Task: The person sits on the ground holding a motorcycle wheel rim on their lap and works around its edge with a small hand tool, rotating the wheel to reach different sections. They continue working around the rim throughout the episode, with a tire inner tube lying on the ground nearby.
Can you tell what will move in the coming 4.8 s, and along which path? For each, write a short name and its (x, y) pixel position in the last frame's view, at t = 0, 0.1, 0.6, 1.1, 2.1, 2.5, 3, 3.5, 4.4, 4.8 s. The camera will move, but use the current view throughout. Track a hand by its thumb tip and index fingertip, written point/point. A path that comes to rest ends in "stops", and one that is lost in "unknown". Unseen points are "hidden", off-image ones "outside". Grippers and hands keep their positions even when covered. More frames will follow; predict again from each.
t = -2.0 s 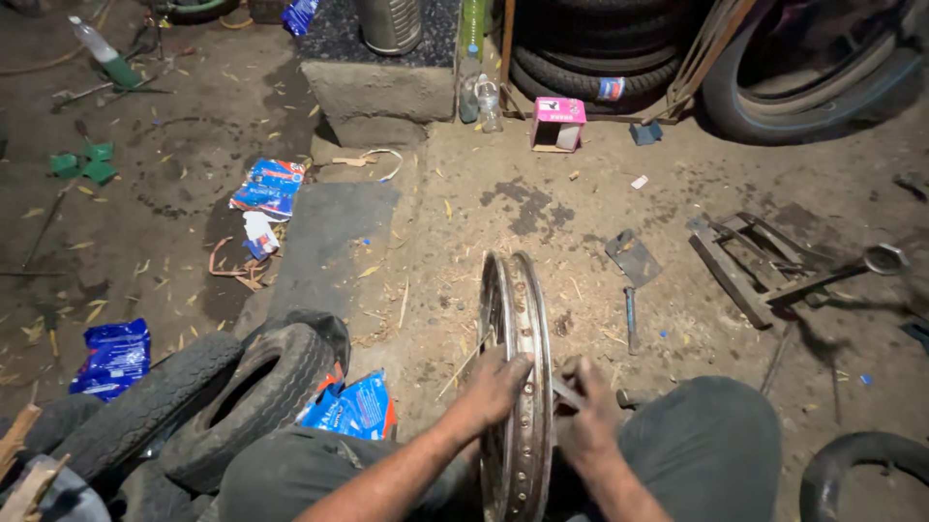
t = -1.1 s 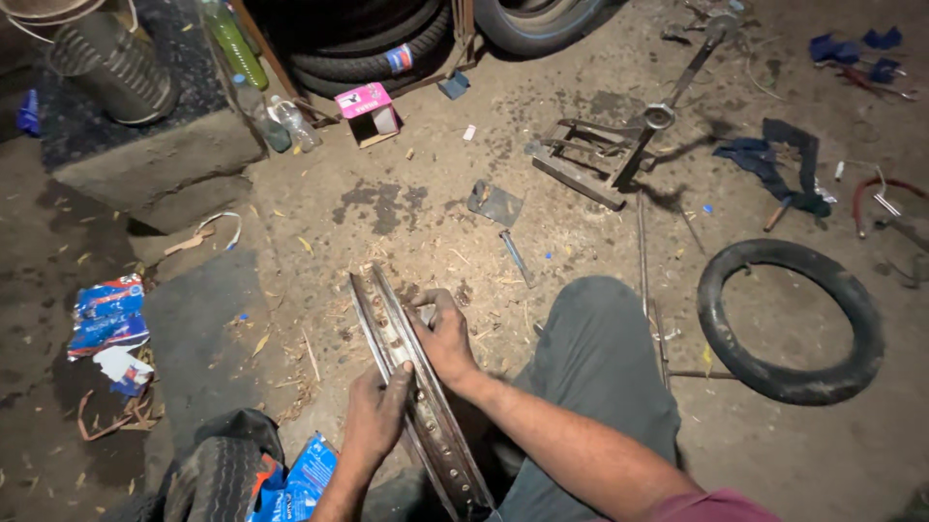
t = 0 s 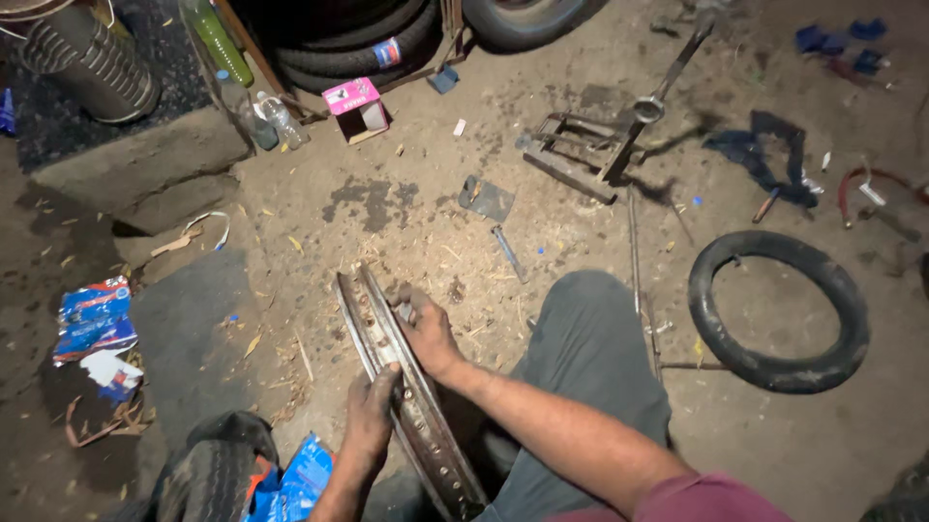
metal spoked motorcycle wheel rim: (409, 394) (409, 392) (407, 389) (408, 390) (407, 392) (412, 393) (402, 359) (413, 382) (410, 381) (411, 392)
small metal spoke wrench: (405, 310) (402, 311) (451, 382) (448, 377) (441, 368) (406, 315) (407, 310) (422, 330) (418, 318) (416, 312)
left hand: (389, 367)/(401, 370) (390, 367)/(402, 371) (389, 369)/(400, 380) (388, 370)/(399, 387) (394, 376)/(400, 385) (394, 370)/(400, 377) (394, 358)/(401, 363) (394, 353)/(407, 350) (397, 354)/(407, 360) (391, 359)/(404, 376)
right hand: (390, 313)/(392, 300) (388, 315)/(391, 300) (433, 389)/(438, 382) (432, 392)/(432, 384) (443, 323)/(434, 343) (388, 325)/(389, 316) (398, 317)/(400, 304) (412, 316)/(409, 311) (437, 351)/(445, 353) (399, 321)/(403, 318)

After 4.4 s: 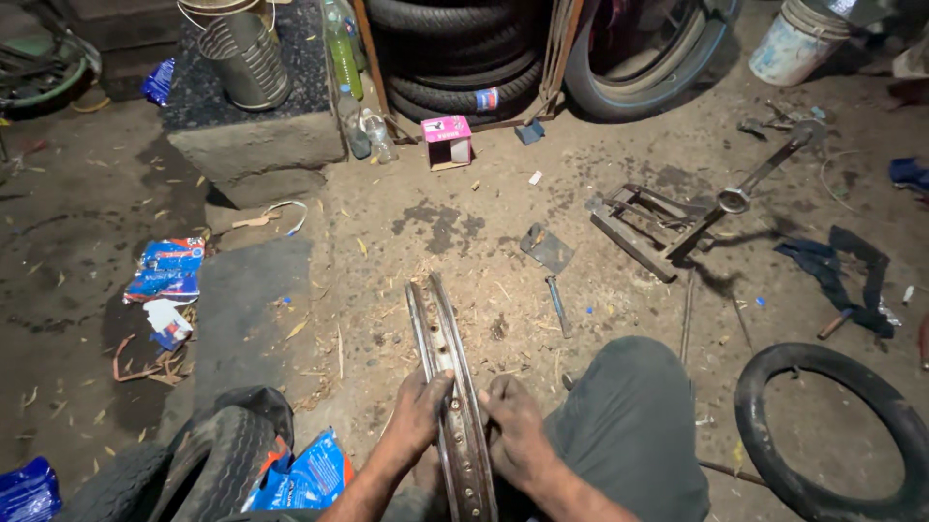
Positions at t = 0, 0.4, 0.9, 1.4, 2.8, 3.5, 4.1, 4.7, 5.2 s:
small metal spoke wrench: (470, 343) (469, 338) (484, 378) (490, 362) hidden hidden (489, 396) (475, 392) (478, 388)
left hand: (447, 371)/(452, 380) (438, 376)/(443, 396) (438, 381)/(444, 390) (436, 382)/(439, 402) (461, 366)/(461, 373) (458, 365)/(465, 371) (451, 377)/(460, 383) (437, 382)/(449, 390) (435, 382)/(443, 392)
right hand: (485, 380)/(491, 384) (453, 342)/(456, 340) (481, 372)/(485, 371) (483, 357)/(488, 360) (473, 334)/(471, 322) (476, 436)/(471, 422) (489, 381)/(487, 386) (475, 382)/(480, 386) (453, 353)/(450, 348)

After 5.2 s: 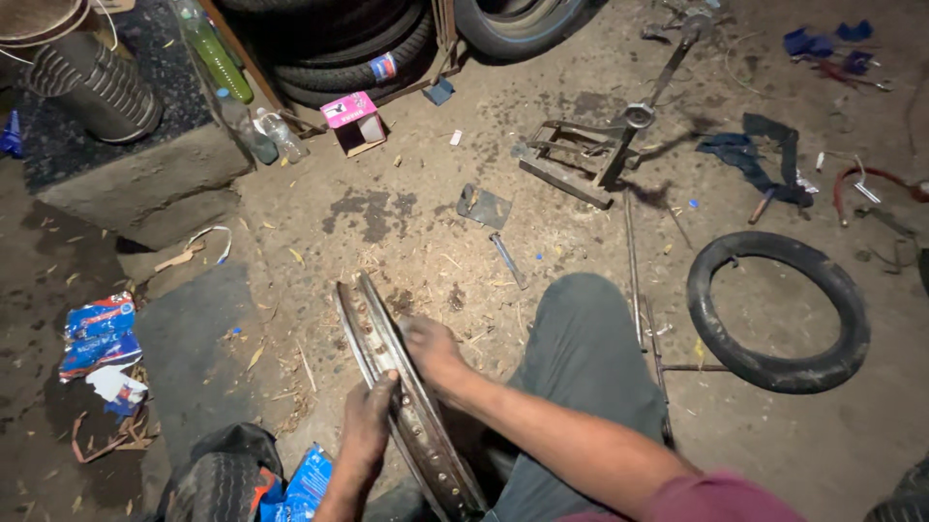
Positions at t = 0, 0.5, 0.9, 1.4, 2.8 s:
left hand: (389, 374)/(403, 380) (392, 366)/(403, 382) (401, 362)/(416, 371) (402, 361)/(411, 366) (406, 354)/(419, 351)
right hand: (401, 340)/(398, 336) (396, 332)/(390, 329) (433, 350)/(431, 354) (437, 394)/(429, 380) (450, 325)/(447, 331)

